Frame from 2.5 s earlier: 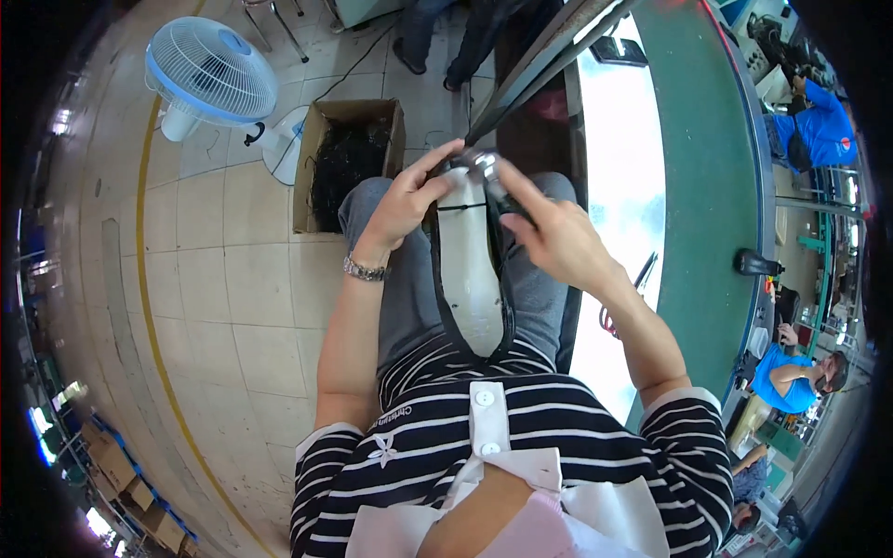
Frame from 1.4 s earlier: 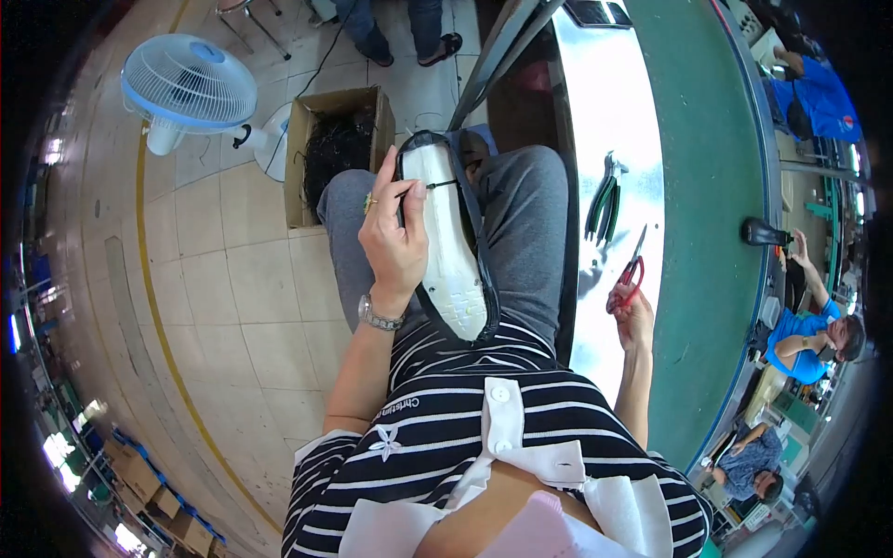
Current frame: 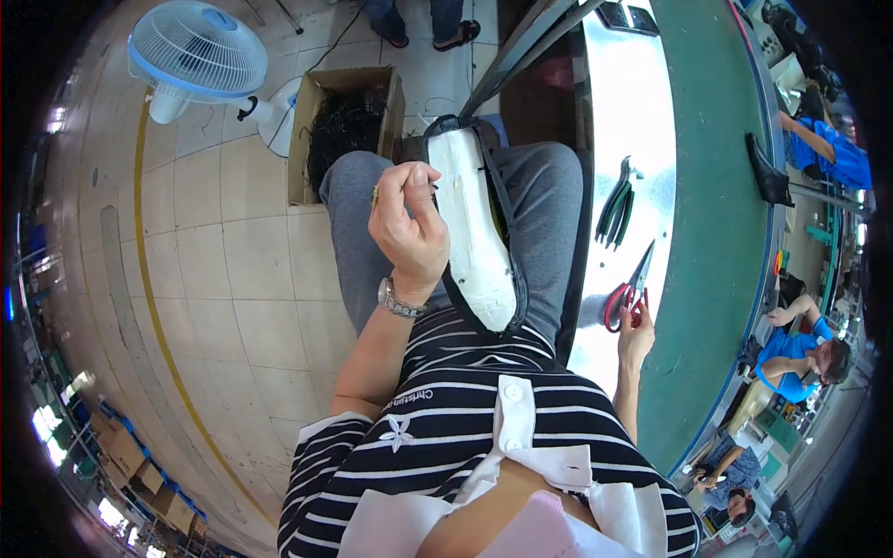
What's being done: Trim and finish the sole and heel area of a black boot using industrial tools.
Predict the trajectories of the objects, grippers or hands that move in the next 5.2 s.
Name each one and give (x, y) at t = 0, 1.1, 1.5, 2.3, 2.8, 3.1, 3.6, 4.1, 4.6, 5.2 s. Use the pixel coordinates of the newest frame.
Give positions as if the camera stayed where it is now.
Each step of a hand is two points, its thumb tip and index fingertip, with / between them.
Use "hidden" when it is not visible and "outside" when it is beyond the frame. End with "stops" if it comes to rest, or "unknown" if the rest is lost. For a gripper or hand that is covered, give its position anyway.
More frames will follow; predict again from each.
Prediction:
black ankle boot on a last: (474, 227) (530, 143) (535, 138) (528, 155) (524, 152) (521, 154) stops
green-handled lasting pliers: (617, 204) (612, 194) (640, 204) (588, 181) (659, 143) (649, 142) (615, 170) (603, 151) (604, 140) (592, 138)
left hand: (418, 169)/(422, 172) (571, 138)/(562, 99) (567, 97)/(537, 97) (551, 192)/(560, 120) (552, 192)/(556, 132) (555, 192)/(555, 133) (552, 192)/(553, 135) (553, 189)/(557, 138) (561, 190)/(556, 143) (509, 176)/(517, 121)
right hand: (624, 305)/(640, 302) (597, 187)/(630, 185) (633, 196)/(626, 185) (579, 203)/(591, 157) (649, 150)/(654, 103) (635, 145)/(651, 102) (601, 180)/(606, 131) (596, 174)/(606, 124) (589, 175)/(608, 117) (586, 170)/(601, 97)

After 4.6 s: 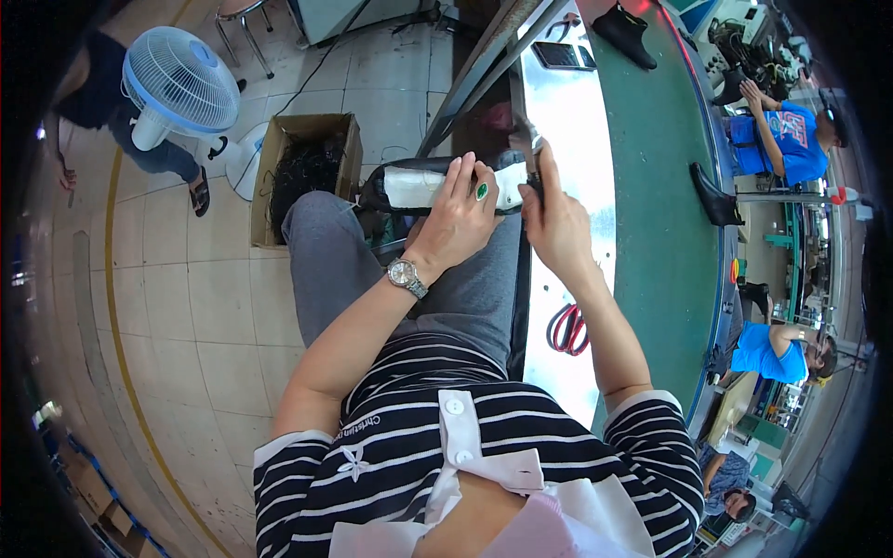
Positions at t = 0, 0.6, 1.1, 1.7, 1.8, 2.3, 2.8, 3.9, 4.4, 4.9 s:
black ankle boot on a last: (449, 187) (453, 185) (457, 178) (454, 177) (452, 175) (455, 174) (440, 236) (406, 257) (409, 254) (400, 263)
green-handled lasting pliers: (532, 165) (516, 161) (483, 183) (464, 180) (464, 173) (437, 182) (499, 220) (432, 288) (439, 291) (403, 180)
left hand: (497, 217)/(490, 173) (449, 207)/(453, 155) (453, 198)/(454, 164) (419, 197)/(423, 154) (417, 198)/(419, 153) (422, 214)/(392, 133) (415, 268)/(358, 186) (388, 285)/(380, 249) (396, 243)/(402, 213) (395, 243)/(393, 205)
right hand: (521, 199)/(534, 143) (515, 192)/(522, 124) (496, 205)/(481, 144) (474, 201)/(463, 135) (476, 196)/(460, 126) (449, 206)/(434, 136) (502, 237)/(486, 169) (454, 311)/(401, 264) (454, 316)/(417, 265) (433, 195)/(376, 167)

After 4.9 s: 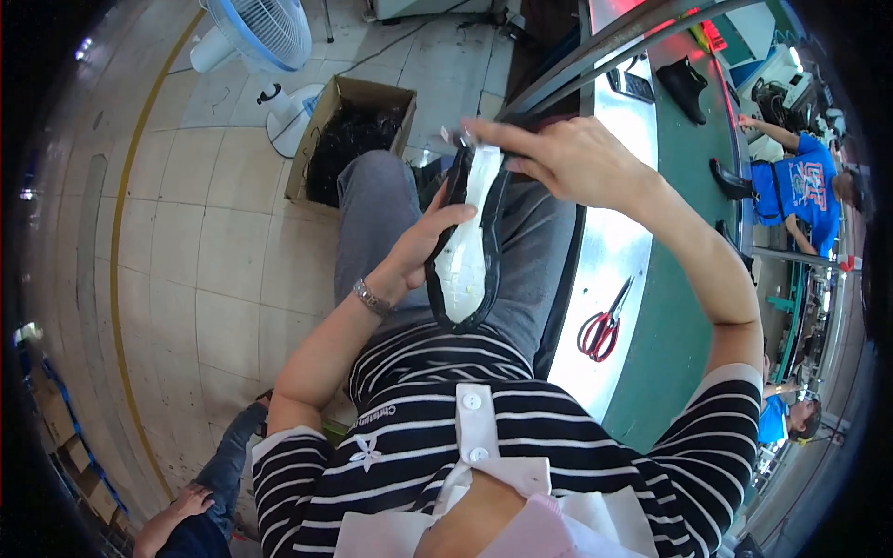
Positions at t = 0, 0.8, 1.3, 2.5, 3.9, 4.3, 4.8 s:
green-handled lasting pliers: (498, 152) (488, 185) (486, 219) (473, 256) (491, 288) (490, 301) (463, 337)
left hand: (474, 211)/(467, 178) (469, 211)/(465, 181) (472, 243)/(465, 195) (464, 261)/(469, 237) (415, 249)/(462, 250) (426, 254)/(443, 232) (471, 317)/(473, 284)
right hand: (522, 174)/(477, 132) (509, 206)/(476, 160) (499, 236)/(471, 180) (496, 260)/(442, 213) (519, 306)/(478, 266) (529, 303)/(464, 279) (485, 331)/(415, 347)

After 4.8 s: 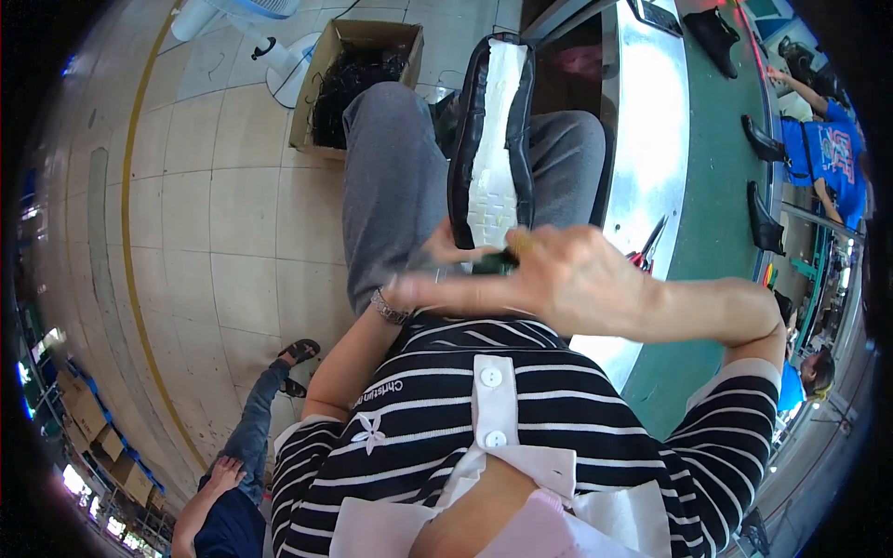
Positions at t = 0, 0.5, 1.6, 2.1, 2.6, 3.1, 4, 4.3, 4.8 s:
black ankle boot on a last: (493, 153) (502, 146) (526, 136) (512, 176) (484, 147) (546, 112) (477, 138) (486, 141) (572, 123)
green-handled lasting pliers: (488, 262) (515, 233) (633, 129) (606, 212) (636, 195) (640, 209) stops
left hand: (497, 251)/(499, 215) (481, 247)/(491, 228) (527, 194)/(501, 97) (494, 250)/(473, 140) (470, 240)/(483, 189) (508, 159)/(510, 117) (387, 190)/(516, 94) (413, 198)/(535, 67) (489, 157)/(506, 102)
right hand: (514, 264)/(430, 281) (525, 265)/(457, 248) (637, 132)/(626, 104) (626, 203)/(598, 195) (603, 221)/(630, 186) (576, 244)/(585, 188) (587, 268)/(551, 183) (578, 258)/(550, 183) (622, 234)/(596, 190)

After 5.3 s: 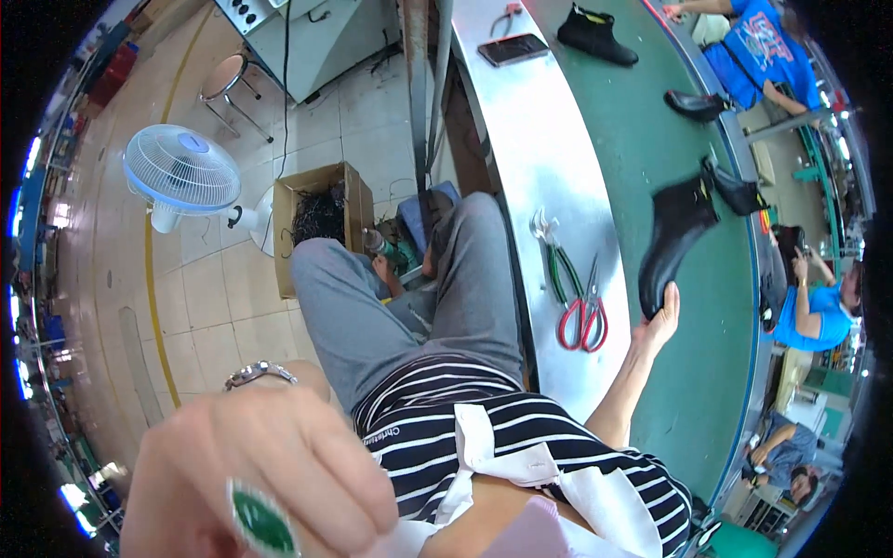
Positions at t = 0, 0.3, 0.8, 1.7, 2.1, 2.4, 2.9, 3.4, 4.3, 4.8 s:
black ankle boot on a last: (677, 237) (683, 244) (671, 273) stops
black ankle boot on a last: (594, 38) (594, 38) (594, 38) (622, 92) (453, 231) (392, 262) (348, 307) (362, 305) (396, 286) (387, 286)
green-handled lasting pliers: (557, 259) (557, 259) (557, 259) (557, 259) (557, 259) (555, 255) (552, 248) (489, 243) (357, 245) (364, 241)
right hand: (671, 285)/(672, 282) (655, 269)/(681, 267) (612, 52)/(620, 44) (648, 51)/(646, 56) (478, 123)/(474, 136) (436, 149)/(423, 132) (550, 261)/(565, 237) (516, 231)/(491, 224) (393, 245)/(389, 214) (403, 259)/(395, 216)

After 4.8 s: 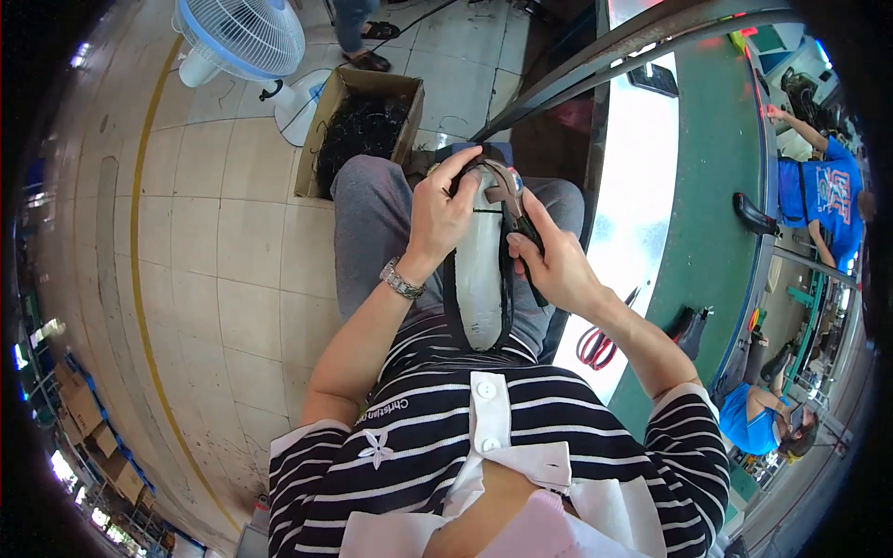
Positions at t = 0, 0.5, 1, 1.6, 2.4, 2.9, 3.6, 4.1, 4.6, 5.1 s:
green-handled lasting pliers: (520, 223) (529, 228) (539, 218) (515, 197) (626, 212) (620, 238) stops
red-handled scissors: (601, 339) (601, 339) (601, 339) (601, 339) (601, 339) (604, 331) (537, 325) (518, 311) (602, 334) (609, 339)
left hand: (475, 175)/(477, 153) (457, 186)/(475, 173) (453, 192)/(472, 175) (464, 189)/(479, 170) (455, 178)/(467, 158) (474, 228)/(468, 190) (463, 212)/(460, 208) (446, 206)/(447, 202) (448, 208)/(451, 206) (451, 222)/(457, 214)
right hand: (514, 240)/(519, 191) (533, 245)/(523, 187) (546, 241)/(535, 184) (521, 220)/(519, 158) (608, 219)/(636, 199) (596, 340)/(610, 341) (550, 354)/(506, 330) (503, 308)/(498, 335) (590, 343)/(602, 341) (486, 335)/(507, 282)

